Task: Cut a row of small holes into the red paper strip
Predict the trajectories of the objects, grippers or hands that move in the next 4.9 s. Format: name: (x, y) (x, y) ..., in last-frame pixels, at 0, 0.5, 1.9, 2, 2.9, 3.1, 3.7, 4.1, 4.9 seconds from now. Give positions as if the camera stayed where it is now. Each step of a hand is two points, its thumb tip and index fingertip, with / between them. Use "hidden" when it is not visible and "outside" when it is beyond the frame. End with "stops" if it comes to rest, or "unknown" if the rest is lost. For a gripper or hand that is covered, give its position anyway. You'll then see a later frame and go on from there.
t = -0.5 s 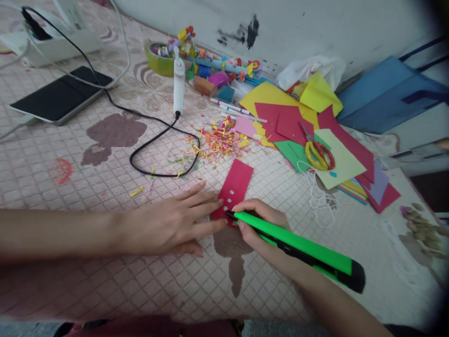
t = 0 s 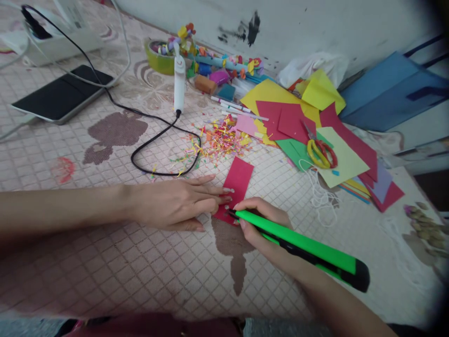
green and black utility knife: (302, 248) (301, 244) (307, 249) (306, 251) (308, 252) (308, 249) (306, 248) (308, 259) (306, 254)
red paper strip with holes: (234, 190) (226, 188) stops
left hand: (208, 230)/(223, 214) (218, 212)/(241, 204) (220, 222)/(243, 207) (222, 222)/(243, 206) (220, 225)/(242, 207) (220, 216)/(242, 200) (207, 237)/(231, 213) (201, 250)/(229, 228) (215, 213)/(224, 199)

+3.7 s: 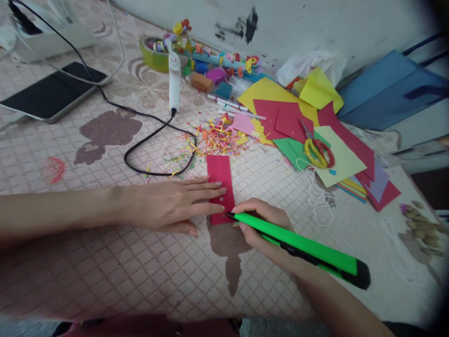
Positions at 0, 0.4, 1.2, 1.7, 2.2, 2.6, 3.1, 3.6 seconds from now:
green and black utility knife: (301, 248) (302, 260) (301, 255) (301, 247) (300, 248) (304, 242) (306, 218) (311, 201)
left hand: (201, 237)/(227, 213) (196, 251)/(225, 228) (210, 213)/(220, 199) (213, 214)/(224, 203) (222, 218)/(243, 211) (220, 219)/(241, 207) (222, 221)/(242, 206) (225, 219)/(245, 208)
right hand: (243, 221)/(234, 217) (241, 224)/(232, 219) (240, 224)/(232, 216) (243, 221)/(233, 216) (243, 221)/(234, 217) (246, 218)/(237, 214) (250, 207)/(246, 201) (267, 195)/(265, 188)

